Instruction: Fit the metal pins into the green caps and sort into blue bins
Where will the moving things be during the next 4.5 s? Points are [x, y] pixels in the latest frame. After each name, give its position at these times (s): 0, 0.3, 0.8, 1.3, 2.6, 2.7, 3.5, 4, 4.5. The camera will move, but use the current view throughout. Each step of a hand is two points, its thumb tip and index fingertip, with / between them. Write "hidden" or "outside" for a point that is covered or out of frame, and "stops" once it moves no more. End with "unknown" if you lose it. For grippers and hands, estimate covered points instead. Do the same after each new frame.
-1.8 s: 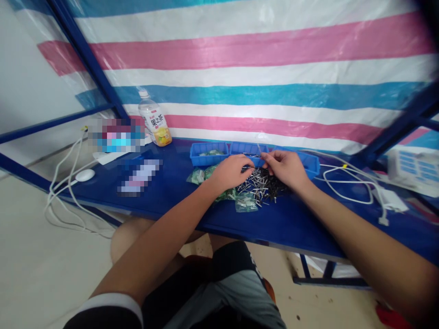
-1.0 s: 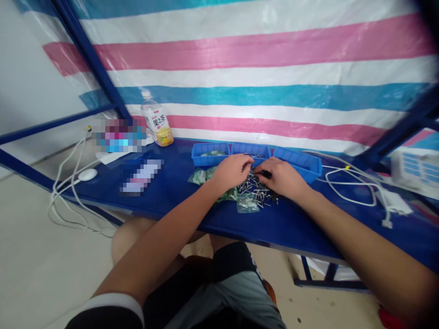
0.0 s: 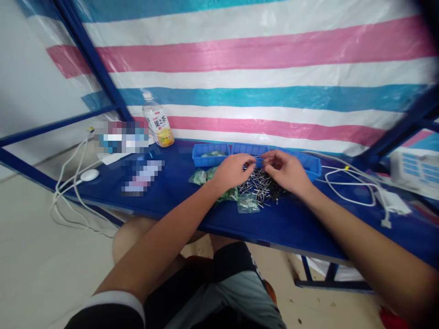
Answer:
left hand: [255, 166]/[259, 163] [256, 167]/[263, 159] [257, 161]/[258, 156] [254, 157]/[257, 156] [258, 165]/[260, 162] [256, 164]/[259, 160] [249, 162]/[254, 162] [250, 163]/[254, 162] [255, 167]/[260, 162]
right hand: [264, 166]/[262, 159] [260, 163]/[262, 162] [258, 166]/[256, 167] [262, 162]/[261, 156] [259, 166]/[257, 166] [261, 163]/[259, 164] [254, 181]/[250, 174] [261, 176]/[254, 176] [261, 164]/[261, 163]

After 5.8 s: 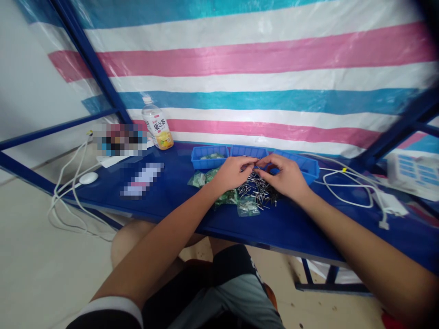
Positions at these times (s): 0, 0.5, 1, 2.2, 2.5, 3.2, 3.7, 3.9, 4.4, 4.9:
left hand: [253, 167]/[264, 165] [251, 165]/[252, 164] [253, 167]/[258, 157] [248, 157]/[250, 152] [248, 158]/[250, 152] [249, 160]/[253, 154] [255, 170]/[262, 167] [255, 168]/[262, 168] [254, 170]/[261, 169] [256, 170]/[260, 157]
right hand: [258, 170]/[258, 168] [261, 165]/[260, 165] [257, 172]/[254, 173] [262, 158]/[263, 171] [269, 169]/[274, 172] [269, 176]/[265, 176] [260, 170]/[260, 168] [261, 170]/[260, 168] [262, 173]/[262, 171] [264, 172]/[259, 164]

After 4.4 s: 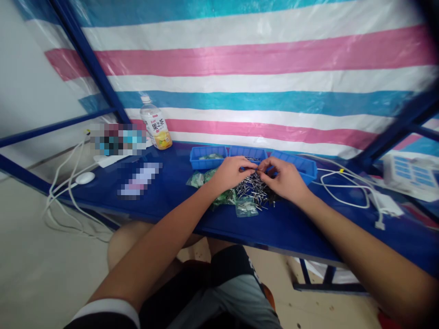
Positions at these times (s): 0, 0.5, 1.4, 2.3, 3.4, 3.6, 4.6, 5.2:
left hand: [252, 171]/[259, 170] [254, 171]/[259, 158] [249, 167]/[252, 158] [249, 173]/[258, 166] [253, 170]/[257, 166] [254, 171]/[252, 167] stops
right hand: [261, 173]/[260, 171] [263, 172]/[257, 165] [256, 171]/[254, 166] [259, 174]/[259, 171] [259, 170]/[257, 168] [257, 170]/[258, 165] [275, 160]/[276, 160] [245, 198]/[240, 183]

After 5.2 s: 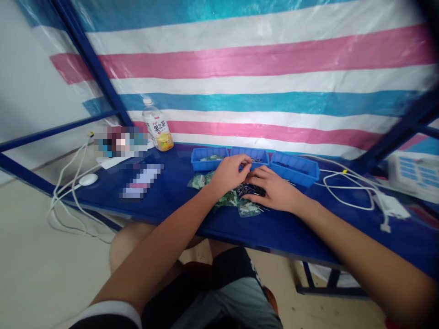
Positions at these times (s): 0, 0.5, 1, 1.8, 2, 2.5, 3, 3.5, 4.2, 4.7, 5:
left hand: [249, 166]/[253, 165] [251, 167]/[254, 167] [250, 168]/[254, 168] [252, 168]/[258, 163] [255, 171]/[263, 164] [255, 171]/[267, 166] [250, 172]/[264, 165] [255, 171]/[262, 153] [254, 168]/[262, 167] [252, 171]/[246, 166] [253, 169]/[251, 165]
right hand: [246, 199]/[242, 184] [254, 182]/[250, 184] [255, 183]/[249, 185] [262, 176]/[257, 166] [265, 173]/[262, 163] [263, 171]/[263, 168] [259, 172]/[263, 170] [265, 171]/[263, 160] [259, 171]/[260, 169] [257, 172]/[257, 165] [259, 171]/[258, 171]

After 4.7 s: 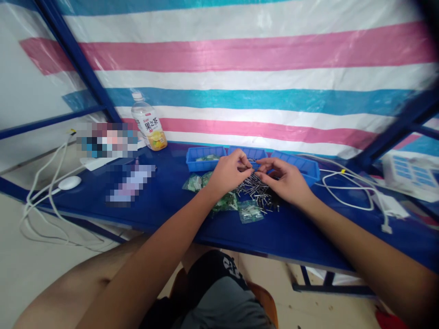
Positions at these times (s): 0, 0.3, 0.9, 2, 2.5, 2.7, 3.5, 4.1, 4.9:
thin metal pin: [254, 168] [256, 169] [264, 155] [258, 163] hidden hidden hidden hidden hidden
left hand: [252, 171]/[246, 167] [253, 170]/[251, 166] [253, 176]/[254, 172] [247, 179]/[256, 179] [250, 167]/[260, 166] [255, 167]/[262, 161] [258, 165]/[258, 159] [260, 169]/[264, 166] [254, 170]/[258, 166]
right hand: [257, 174]/[257, 165] [259, 172]/[258, 172] [264, 159]/[263, 166] [259, 165]/[262, 174] [259, 168]/[260, 167] [255, 174]/[257, 169] [258, 174]/[257, 163] [262, 170]/[262, 169] [262, 171]/[261, 169]

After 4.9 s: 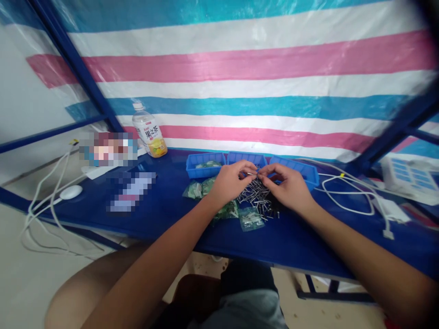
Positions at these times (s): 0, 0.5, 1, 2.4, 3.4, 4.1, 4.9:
left hand: [253, 177]/[258, 173] [257, 175]/[257, 160] [254, 174]/[258, 167] [258, 175]/[261, 168] [251, 178]/[252, 181] [254, 180]/[253, 184] [257, 180]/[267, 170]
right hand: [261, 177]/[260, 176] [259, 180]/[256, 168] [261, 176]/[259, 174] [265, 178]/[261, 177] [263, 175]/[268, 180] [275, 190]/[270, 188] [270, 179]/[267, 177]

